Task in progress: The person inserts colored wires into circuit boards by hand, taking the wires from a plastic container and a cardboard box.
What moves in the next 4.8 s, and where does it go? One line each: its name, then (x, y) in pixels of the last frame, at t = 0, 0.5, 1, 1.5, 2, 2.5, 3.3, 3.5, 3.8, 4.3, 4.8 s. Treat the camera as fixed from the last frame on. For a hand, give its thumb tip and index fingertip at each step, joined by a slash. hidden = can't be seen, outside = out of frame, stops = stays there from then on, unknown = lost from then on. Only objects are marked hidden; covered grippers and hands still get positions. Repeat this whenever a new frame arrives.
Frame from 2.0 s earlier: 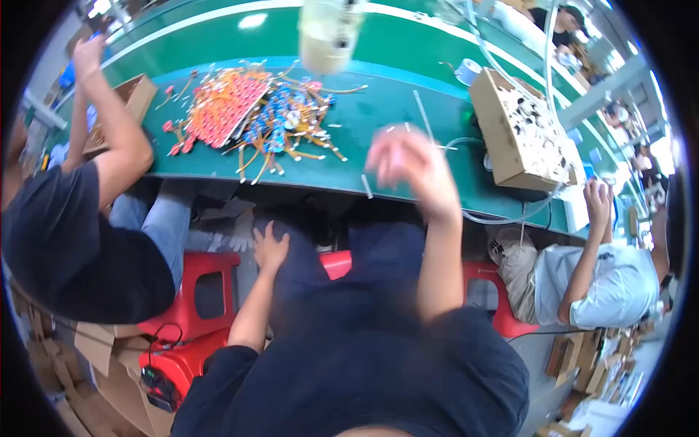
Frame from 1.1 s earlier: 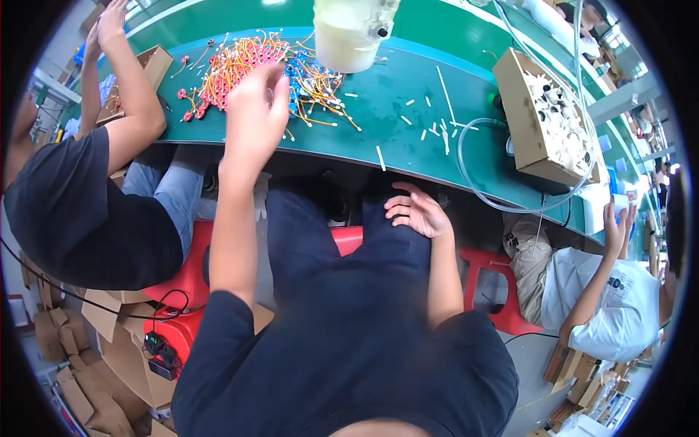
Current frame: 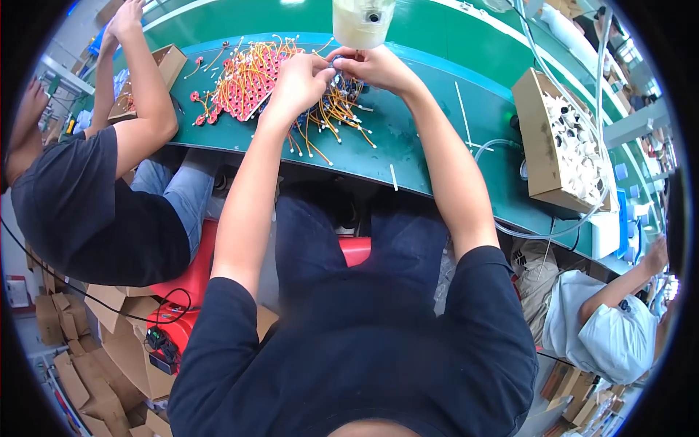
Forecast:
left hand: (333, 70)/(328, 70) (319, 72)/(318, 62) (323, 74)/(322, 63) (320, 75)/(313, 75) (320, 72)/(316, 75) (315, 78)/(313, 75) (319, 83)/(317, 89) (316, 82)/(317, 78) (321, 76)/(321, 68) (315, 72)/(319, 64) (327, 65)/(326, 63)
right hand: (335, 66)/(329, 62) (348, 64)/(344, 51) (328, 72)/(324, 61) (336, 61)/(339, 55) (333, 69)/(328, 56) (335, 66)/(335, 59) (331, 72)/(332, 56) (345, 72)/(344, 53) (330, 72)/(330, 67) (337, 69)/(337, 57) (334, 63)/(337, 54)

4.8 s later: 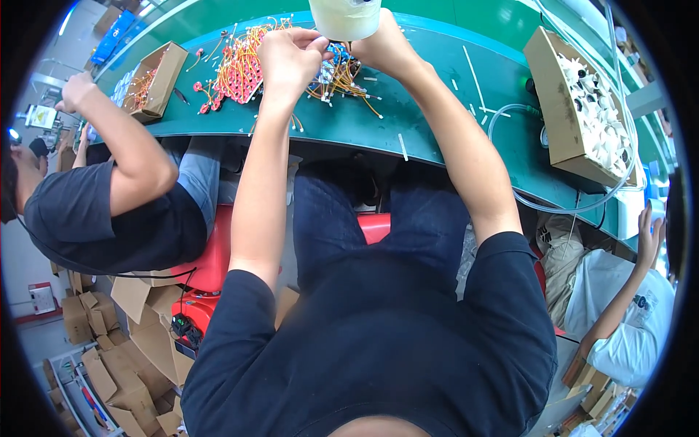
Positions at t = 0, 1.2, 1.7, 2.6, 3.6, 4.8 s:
bunch of small blue round boards with orange wires: (335, 70) (352, 62) (355, 66) (351, 74) stops
left hand: (323, 39)/(322, 38) (341, 62)/(321, 63) (324, 57)/(323, 63) (336, 53)/(326, 67) (332, 54)/(330, 53) (319, 59)/(308, 41)
right hand: (330, 37)/(332, 27) (375, 64)/(378, 57) (352, 31)/(344, 23) (344, 40)/(338, 35) (340, 45)/(340, 37) (329, 49)/(333, 48)

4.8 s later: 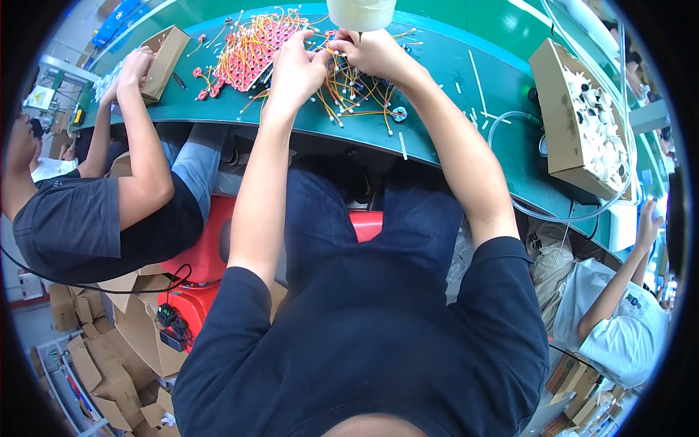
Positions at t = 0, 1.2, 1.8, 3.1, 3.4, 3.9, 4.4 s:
bunch of small blue round boards with orange wires: (356, 74) (358, 77) (355, 78) (351, 71) stops
left hand: (324, 53)/(314, 34) (324, 58)/(320, 34) (324, 57)/(317, 47) (310, 63)/(311, 47) (312, 59)/(309, 39) (312, 47)/(296, 31) (336, 59)/(328, 48)
right hand: (335, 44)/(339, 43) (336, 50)/(333, 45) (334, 46)/(332, 45) (354, 53)/(349, 41) (354, 45)/(346, 32) (354, 43)/(335, 28) (355, 49)/(341, 35)

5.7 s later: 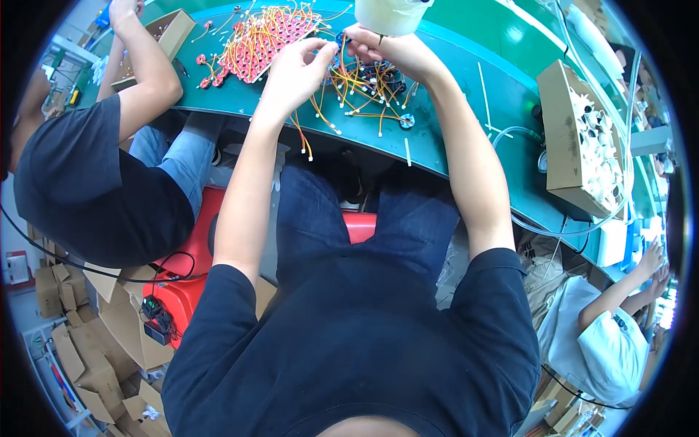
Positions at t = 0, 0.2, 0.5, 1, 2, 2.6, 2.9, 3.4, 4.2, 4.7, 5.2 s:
left hand: (336, 50)/(333, 52) (344, 43)/(333, 50) (341, 38)/(330, 53) (336, 47)/(336, 43) (334, 48)/(331, 47) (328, 47)/(329, 44) (327, 46)/(326, 51) (325, 45)/(328, 37) (319, 49)/(322, 41) (310, 43)/(314, 51) (319, 46)/(319, 55)
right hand: (349, 32)/(346, 42) (346, 35)/(343, 39) (348, 31)/(349, 27) (343, 34)/(342, 32) (342, 32)/(342, 29) (338, 38)/(339, 33) (336, 40)/(336, 34) (340, 39)/(336, 34) (339, 39)/(340, 33) (343, 34)/(340, 33) (346, 32)/(335, 34)

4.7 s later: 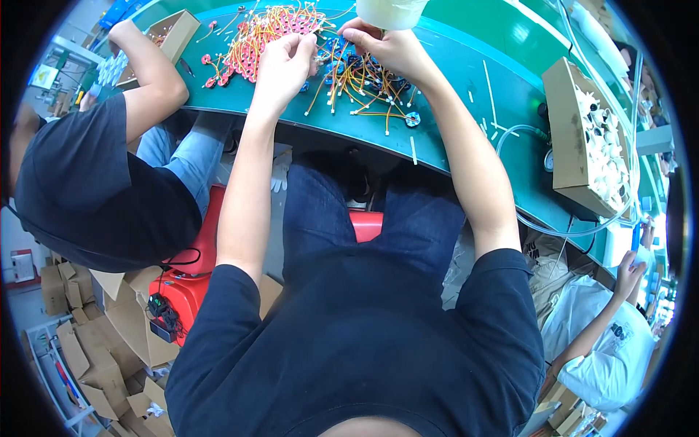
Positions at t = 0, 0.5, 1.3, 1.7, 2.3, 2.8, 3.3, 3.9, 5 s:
pink circuit board panel with orange wires: (265, 43) (265, 43) (265, 43) (265, 43) (265, 43) (273, 45) (278, 35) (289, 28) (273, 46)
bunch of small blue round boards with orange wires: (359, 72) (362, 71) (362, 75) (365, 76) (367, 73) (366, 75) (364, 72) (389, 85) (389, 85)
left hand: (314, 42)/(317, 51) (322, 45)/(323, 54) (335, 44)/(338, 41) (333, 41)/(328, 40) (329, 46)/(323, 41) (245, 65)/(234, 62) (239, 45)/(243, 46) (258, 39)/(262, 29) (255, 60)/(250, 45)
right hand: (347, 33)/(343, 33) (349, 31)/(339, 34) (342, 43)/(341, 38) (350, 36)/(353, 33) (371, 28)/(374, 27) (352, 63)/(349, 49) (362, 52)/(359, 42) (374, 23)/(371, 22) (372, 17)/(364, 25)

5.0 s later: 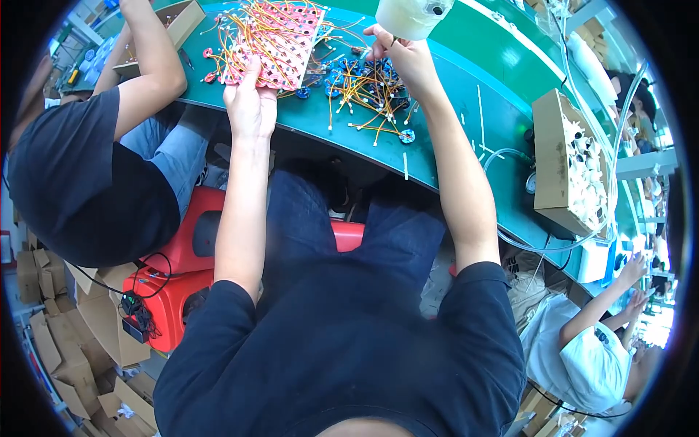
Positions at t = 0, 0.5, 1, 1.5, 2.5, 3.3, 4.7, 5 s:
pink circuit board panel with orange wires: (273, 46) (307, 60) (329, 87) (330, 96) (323, 87) (318, 85) (316, 83) (314, 80)
left hand: (254, 58)/(250, 42) (285, 72)/(284, 53) (277, 60)/(298, 55) (334, 79)/(328, 64) (329, 70)/(321, 54) (322, 70)/(312, 58) (326, 67)/(319, 59) (325, 64)/(315, 56)
right hand: (375, 29)/(366, 36) (370, 49)/(359, 44) (367, 46)/(369, 57) (358, 50)/(361, 62) (357, 60)/(355, 66) (356, 55)/(361, 67) (356, 52)/(360, 59) (353, 50)/(355, 57)

